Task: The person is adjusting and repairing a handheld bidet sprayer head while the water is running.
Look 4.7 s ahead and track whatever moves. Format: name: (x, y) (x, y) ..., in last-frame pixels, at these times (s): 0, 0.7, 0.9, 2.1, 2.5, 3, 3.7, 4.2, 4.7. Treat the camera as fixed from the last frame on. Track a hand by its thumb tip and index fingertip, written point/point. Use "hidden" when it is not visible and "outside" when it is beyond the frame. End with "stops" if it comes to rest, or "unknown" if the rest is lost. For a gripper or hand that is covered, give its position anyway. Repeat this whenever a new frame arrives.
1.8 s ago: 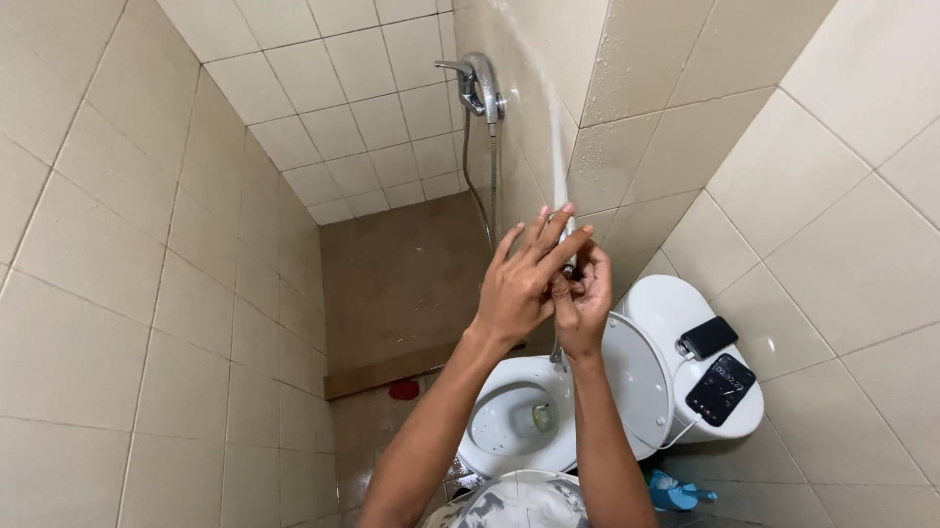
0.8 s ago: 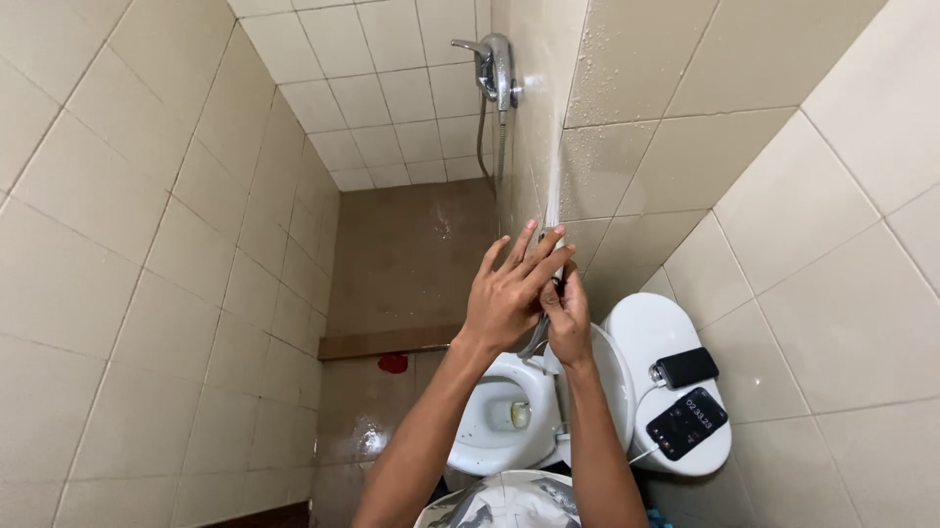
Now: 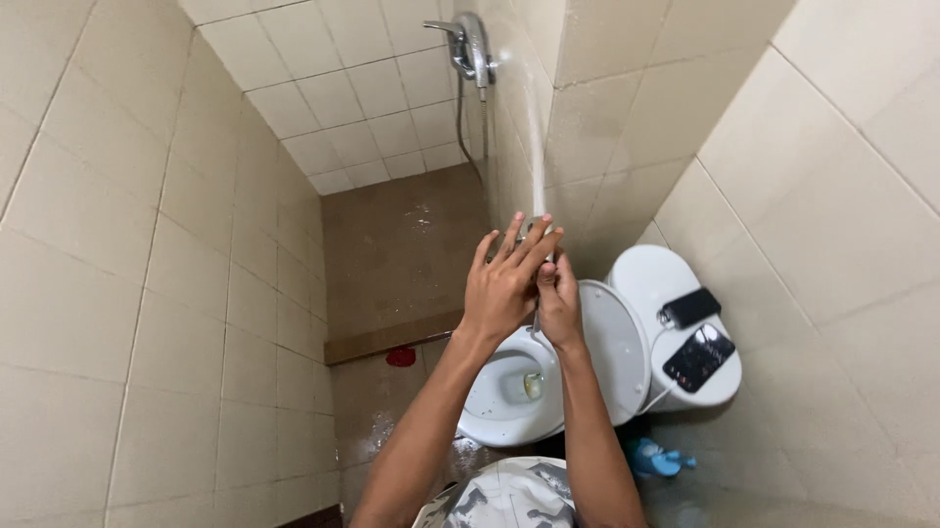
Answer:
chrome handheld bidet sprayer: (543, 238) (492, 429) (486, 444) (503, 268) (506, 219) (494, 206) (434, 220) (397, 238) (380, 257)
left hand: (550, 273)/(558, 235) (483, 463)/(501, 434) (476, 479)/(494, 451) (506, 298)/(513, 262) (511, 249)/(518, 208) (499, 239)/(504, 197) (435, 238)/(424, 198) (402, 259)/(383, 217) (384, 277)/(362, 232)
right hand: (547, 265)/(537, 240) (488, 459)/(487, 414) (483, 474)/(483, 427) (502, 296)/(503, 257) (508, 241)/(503, 212) (496, 231)/(490, 202) (436, 240)/(434, 236) (405, 260)/(396, 240) (392, 278)/(381, 253)

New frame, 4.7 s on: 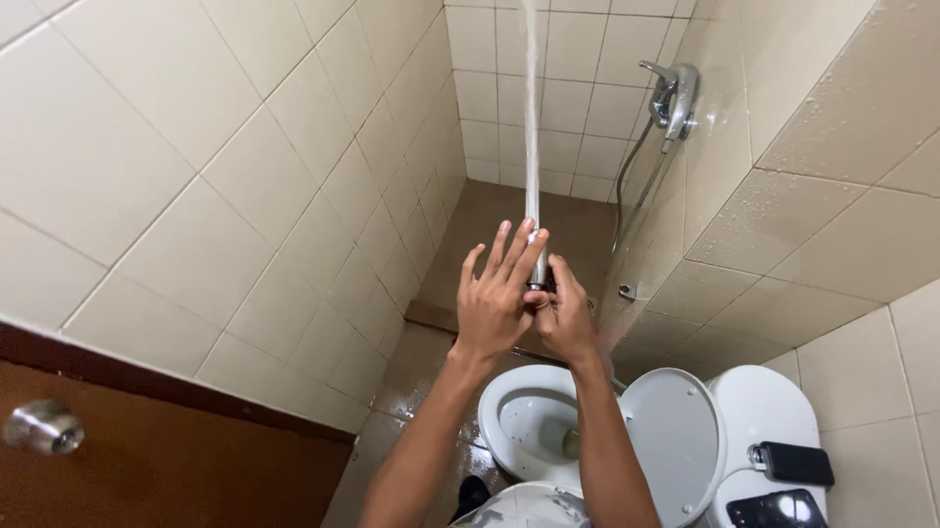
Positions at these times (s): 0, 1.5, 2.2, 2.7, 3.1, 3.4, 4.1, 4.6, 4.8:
chrome handheld bidet sprayer: (538, 261) (415, 349) (382, 344) (329, 334) (320, 327) (350, 300) (486, 265) (620, 260) (664, 263)
left hand: (532, 282)/(542, 232) (426, 371)/(404, 331) (390, 369)/(367, 325) (335, 353)/(312, 314) (324, 345)/(304, 308) (354, 318)/(334, 278) (479, 287)/(481, 241) (616, 280)/(635, 236) (655, 278)/(682, 239)
right hand: (535, 286)/(537, 258) (423, 368)/(412, 338) (387, 364)/(384, 334) (331, 354)/(334, 328) (321, 347)/(327, 321) (346, 320)/(354, 291) (480, 285)/(492, 259) (611, 278)/(621, 253) (645, 285)/(662, 253)

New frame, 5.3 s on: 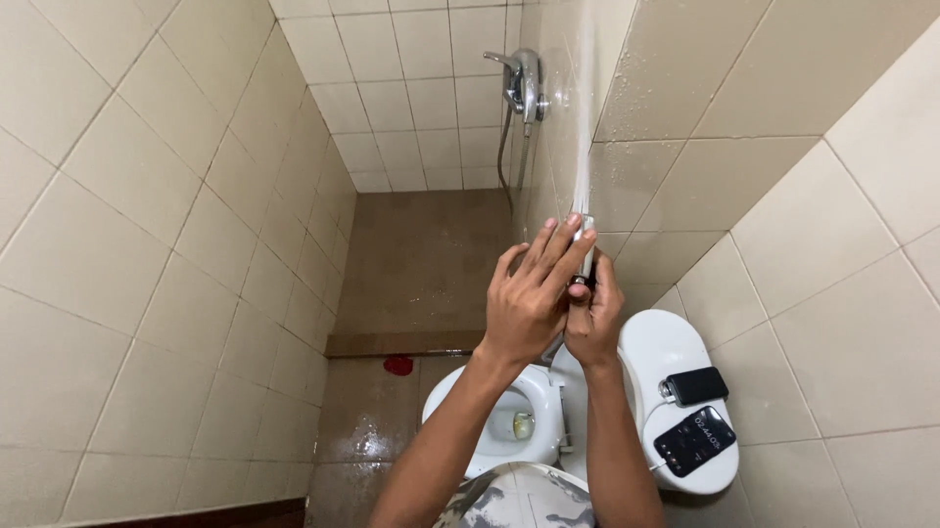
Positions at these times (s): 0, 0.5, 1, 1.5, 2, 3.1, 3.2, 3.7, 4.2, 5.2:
chrome handheld bidet sprayer: (585, 252) (529, 318) (482, 394) (470, 441) (482, 519) outside outside outside outside (534, 321)
left hand: (584, 277)/(591, 237) (525, 344)/(534, 304) (467, 423)/(480, 393) (458, 466)/(472, 435) outside/(485, 519) outside outside outside outside (535, 354)/(542, 315)
right hand: (575, 279)/(578, 245) (517, 346)/(528, 306) (470, 417)/(481, 390) (464, 457)/(467, 448) outside/(471, 517) outside outside outside outside (530, 355)/(533, 308)

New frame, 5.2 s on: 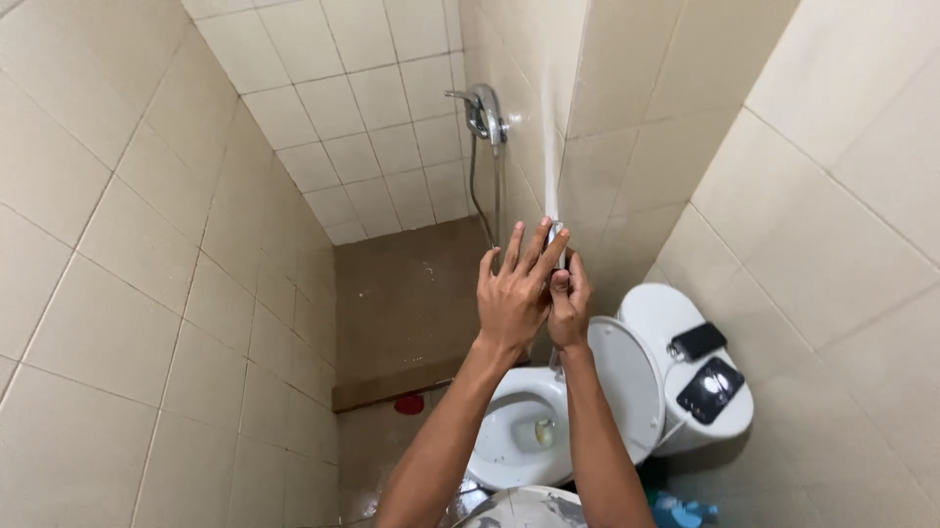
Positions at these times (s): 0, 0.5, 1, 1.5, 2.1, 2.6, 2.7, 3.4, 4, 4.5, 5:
chrome handheld bidet sprayer: (558, 245) (547, 180) (500, 180) (430, 253) (398, 304) (433, 274) (454, 256) (596, 200) (634, 224) (628, 277) (631, 375)
left hand: (565, 270)/(565, 233) (554, 199)/(553, 163) (510, 198)/(500, 165) (442, 268)/(424, 233) (411, 326)/(387, 288) (444, 292)/(427, 257) (467, 274)/(450, 238) (599, 222)/(601, 183) (634, 248)/(641, 210) (630, 309)/(636, 277) (625, 412)/(639, 382)
right hand: (561, 271)/(552, 244) (549, 198)/(537, 182) (510, 199)/(489, 189) (437, 271)/(425, 253) (408, 325)/(393, 302) (439, 296)/(426, 269) (461, 278)/(450, 251) (602, 229)/(587, 205) (634, 246)/(624, 232) (632, 301)/(616, 283) (633, 398)/(620, 369)

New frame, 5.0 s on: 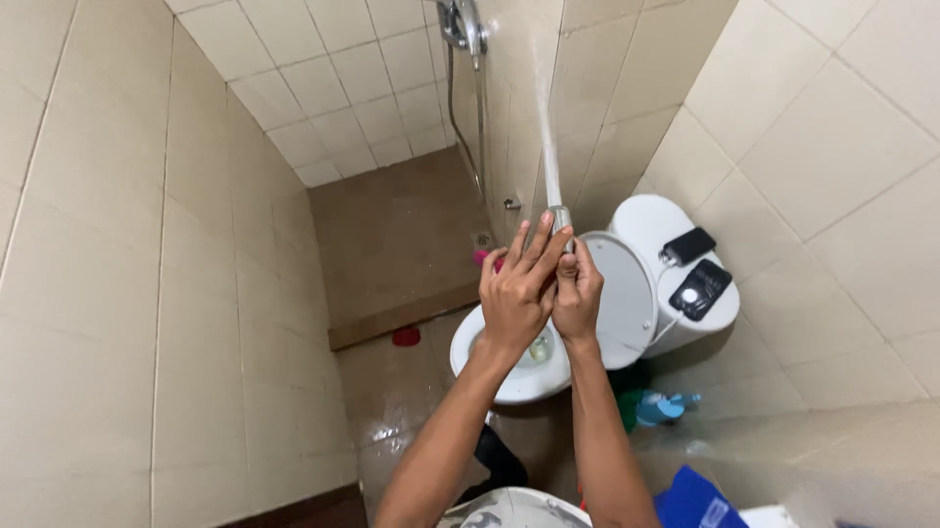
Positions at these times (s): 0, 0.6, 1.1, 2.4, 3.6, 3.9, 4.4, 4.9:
chrome handheld bidet sprayer: (562, 229) (572, 350) (565, 429) (572, 411) (567, 246) (550, 171) (527, 108) (507, 78)
left hand: (558, 263)/(567, 230) (572, 388)/(580, 362) (559, 462)/(568, 438) (571, 446)/(576, 415) (562, 281)/(566, 247) (543, 203)/(549, 170) (524, 143)/(523, 110) (505, 109)/(502, 71)
right hand: (565, 249)/(557, 231) (575, 373)/(564, 344) (564, 453)/(559, 418) (574, 426)/(562, 407) (566, 266)/(555, 268) (551, 187)/(540, 189) (526, 118)/(515, 129) (504, 87)/(497, 100)

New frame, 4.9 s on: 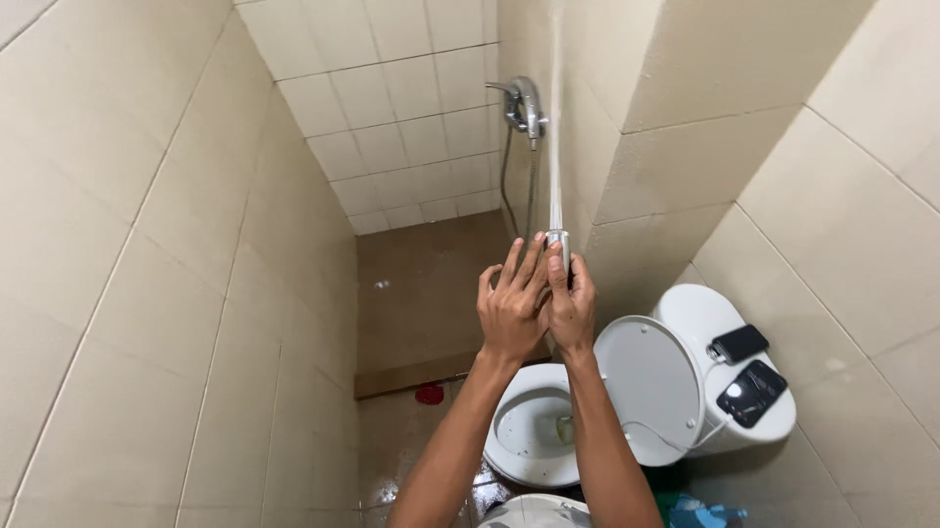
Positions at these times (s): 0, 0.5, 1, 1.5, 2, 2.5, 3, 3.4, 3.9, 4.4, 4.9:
chrome handheld bidet sprayer: (560, 249) (523, 215) (498, 221) (452, 270) (421, 339) (399, 370) (362, 365) (344, 366) (327, 382) (299, 409) (298, 424)
left hand: (554, 282)/(556, 246) (528, 242)/(521, 214) (508, 246)/(496, 217) (468, 295)/(453, 273) (435, 363)/(413, 339) (425, 395)/(392, 375) (380, 392)/(349, 368) (358, 392)/(329, 364) (344, 409)/(315, 380) (315, 430)/(285, 404) (309, 448)/(286, 423)
right hand: (556, 260)/(545, 265) (525, 225)/(512, 230) (501, 229)/(490, 232) (460, 286)/(447, 282) (429, 354)/(418, 343) (413, 382)/(399, 377) (370, 377)/(367, 366) (346, 376)/(347, 365) (328, 389)/(332, 382) (299, 416)/(307, 410) (297, 430)/(303, 429)

